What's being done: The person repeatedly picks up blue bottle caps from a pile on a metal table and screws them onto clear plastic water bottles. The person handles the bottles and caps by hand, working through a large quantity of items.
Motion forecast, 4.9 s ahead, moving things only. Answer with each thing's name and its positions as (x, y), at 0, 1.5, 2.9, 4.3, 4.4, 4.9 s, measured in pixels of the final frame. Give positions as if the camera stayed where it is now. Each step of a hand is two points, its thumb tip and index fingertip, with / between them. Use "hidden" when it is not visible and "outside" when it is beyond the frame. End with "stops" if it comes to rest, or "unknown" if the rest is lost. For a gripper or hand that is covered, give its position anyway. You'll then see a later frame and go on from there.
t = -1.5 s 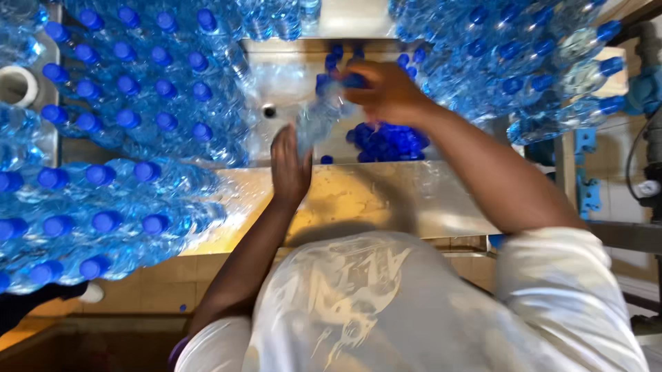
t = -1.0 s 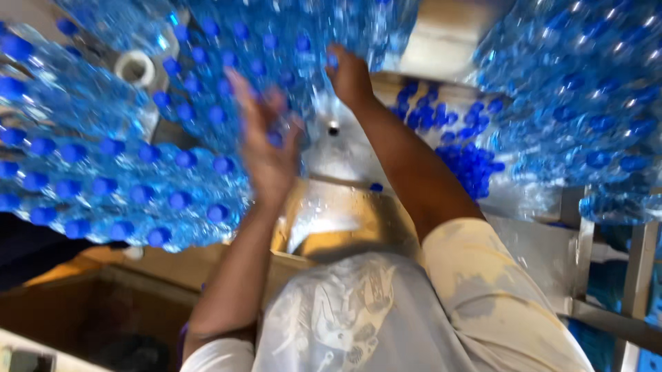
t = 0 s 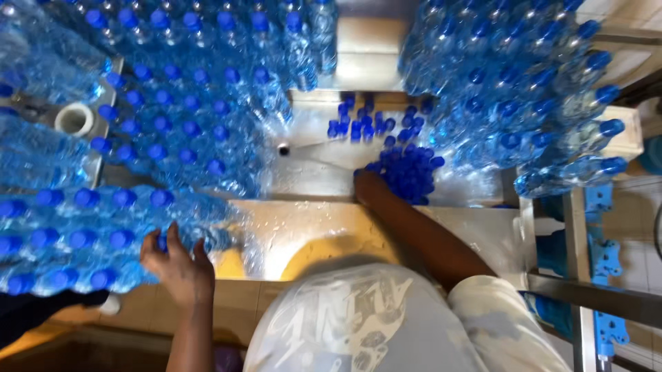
clear plastic water bottle: hidden (466, 108) (347, 241) hidden hidden hidden
left hand: (200, 241)/(173, 226) (333, 213)/(330, 193) (310, 225)/(318, 231) (283, 263)/(262, 261) (296, 248)/(281, 245) (366, 216)/(360, 206)
right hand: (349, 181)/(352, 184) (458, 98)/(473, 87) (386, 243)/(392, 216) (367, 176)/(369, 165) (385, 174)/(393, 160) (497, 123)/(496, 120)

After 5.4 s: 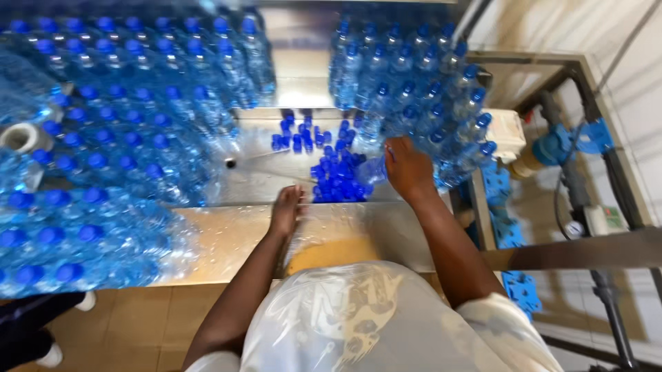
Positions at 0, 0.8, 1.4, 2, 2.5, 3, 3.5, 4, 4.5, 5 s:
clear plastic water bottle: (374, 168) (276, 194) (291, 176) (240, 114) stops
clear plastic water bottle: hidden hidden hidden hidden hidden (422, 154) (408, 171) (319, 197) (288, 198) (294, 200)
left hand: (299, 182)/(303, 187) (239, 188)/(244, 195) (272, 202)/(266, 191) (265, 174)/(243, 157) (271, 141)/(240, 133) (323, 182)/(318, 175) (313, 179)/(311, 175) (287, 190)/(288, 191) (251, 188)/(253, 191) (273, 218)/(268, 204)
right hand: (387, 155)/(389, 150) (305, 170)/(296, 165) (309, 138)/(321, 152) (221, 108)/(240, 92) (296, 160)/(298, 148) (427, 125)/(438, 126) (414, 162)/(420, 164) (357, 182)/(346, 183) (314, 184)/(314, 179) (315, 171)/(322, 188)

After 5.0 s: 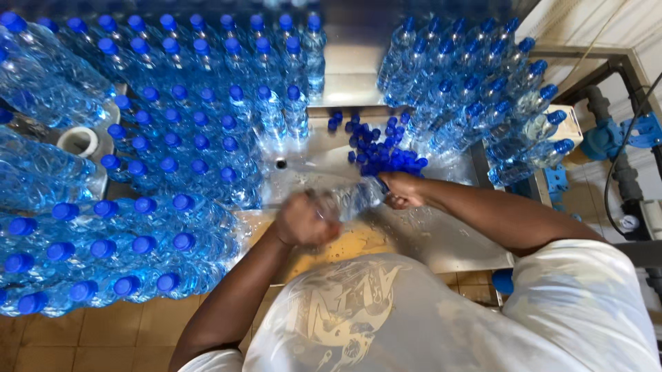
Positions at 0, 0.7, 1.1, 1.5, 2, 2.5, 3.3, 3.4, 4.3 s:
clear plastic water bottle: (350, 200) (263, 140) stops
clear plastic water bottle: hidden (532, 159) (532, 159) (532, 159) (529, 166) (402, 195) (336, 214) (344, 213) (338, 218)
left hand: (343, 219)/(338, 205) (303, 149)/(284, 135) (312, 157)/(301, 145) (369, 175)/(363, 164) (397, 189)/(390, 178) (346, 171)/(367, 180) (310, 208)/(314, 215) (313, 208)/(310, 207) (309, 208)/(314, 222)
right hand: (376, 171)/(382, 188) (279, 118)/(278, 112) (331, 138)/(329, 131) (435, 145)/(432, 141) (548, 140)/(547, 138) (449, 169)/(441, 160) (366, 194)/(366, 188) (366, 171)/(364, 172) (379, 192)/(382, 190)

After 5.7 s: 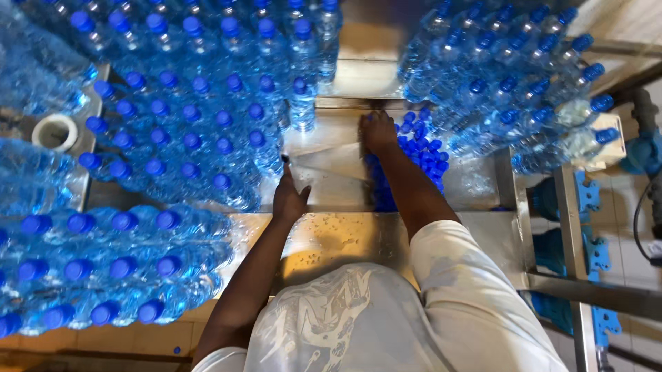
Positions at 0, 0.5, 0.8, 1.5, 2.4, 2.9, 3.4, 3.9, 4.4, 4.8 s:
clear plastic water bottle: hidden (497, 141) (492, 141) (384, 216) (343, 227) (329, 197) (263, 189) stops
clear plastic water bottle: hidden hidden hidden hidden hidden hidden hidden hidden (463, 117) (465, 146)
left hand: (316, 185)/(286, 157) (352, 190)/(332, 168) (370, 200)/(352, 178) (348, 201)/(349, 195) (312, 213)/(316, 224) (320, 225)/(312, 207) (305, 198)/(277, 169) (327, 192)/(304, 173) (338, 200)/(317, 181) (345, 193)/(332, 183)
right hand: (356, 125)/(356, 115) (494, 116)/(505, 107) (488, 104)/(494, 100) (418, 181)/(405, 185) (381, 215)/(391, 196) (351, 154)/(359, 163) (268, 166)/(271, 159) (379, 148)/(387, 123) (459, 99)/(465, 76) (463, 127)/(470, 123)

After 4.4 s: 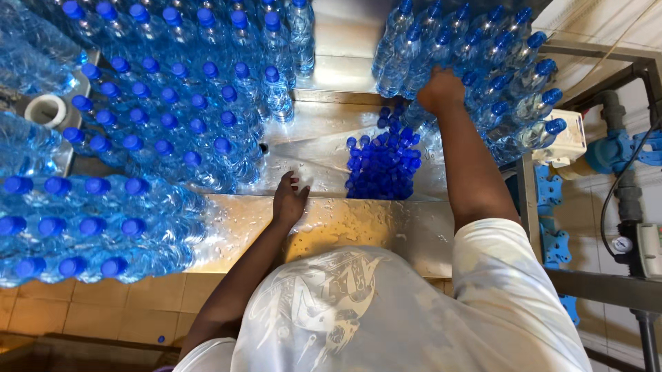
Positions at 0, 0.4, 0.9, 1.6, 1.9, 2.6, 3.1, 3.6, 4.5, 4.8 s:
clear plastic water bottle: (432, 109) (430, 134) (356, 197) (329, 209) (334, 187) (263, 134) (265, 125) stops
clear plastic water bottle: hidden hidden hidden hidden hidden hidden hidden (407, 59) (324, 195) (325, 207)
left hand: (313, 185)/(294, 167) (318, 178)/(308, 169) (329, 190)/(322, 186) (301, 194)/(306, 207) (321, 192)/(309, 181) (300, 187)/(290, 163) (302, 184)/(298, 171) (300, 187)/(298, 176) (298, 185)/(292, 180) (296, 191)/(302, 209)
right hand: (427, 90)/(435, 70) (428, 116)/(435, 112) (398, 168)/(382, 173) (374, 185)/(378, 172) (366, 163)/(365, 189) (245, 122)/(252, 97) (344, 143)/(349, 133) (385, 31)/outside (364, 162)/(354, 167) (359, 183)/(355, 176)

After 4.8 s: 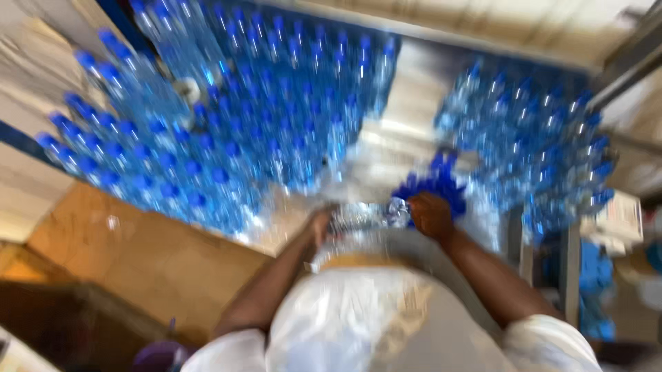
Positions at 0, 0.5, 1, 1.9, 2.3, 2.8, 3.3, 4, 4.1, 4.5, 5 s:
clear plastic water bottle: (367, 216) (366, 196) (351, 160) (328, 158) (328, 158) (328, 158) (328, 158) (328, 158) (328, 158) (328, 158) hidden
clear plastic water bottle: (561, 209) (561, 209) (561, 209) (561, 209) (579, 216) (545, 224) (373, 218) (358, 203) (353, 211) (370, 207) (321, 177)
left hand: (345, 199)/(345, 219) (336, 190)/(340, 195) (344, 205)/(350, 190) (462, 301)/(478, 297) (413, 198)/(417, 179) (369, 215)/(370, 210) (351, 185)/(357, 191) (332, 184)/(332, 193) (333, 192)/(333, 207) (358, 218)/(360, 204) (338, 211)/(347, 198)
right hand: (402, 205)/(400, 200) (410, 182)/(413, 193) (364, 151)/(371, 159) (389, 207)/(387, 200) (598, 185)/(603, 181) (571, 211)/(583, 214) (417, 208)/(401, 202) (390, 193)/(395, 192) (380, 215)/(399, 209) (400, 198)/(399, 211) (306, 171)/(311, 156)

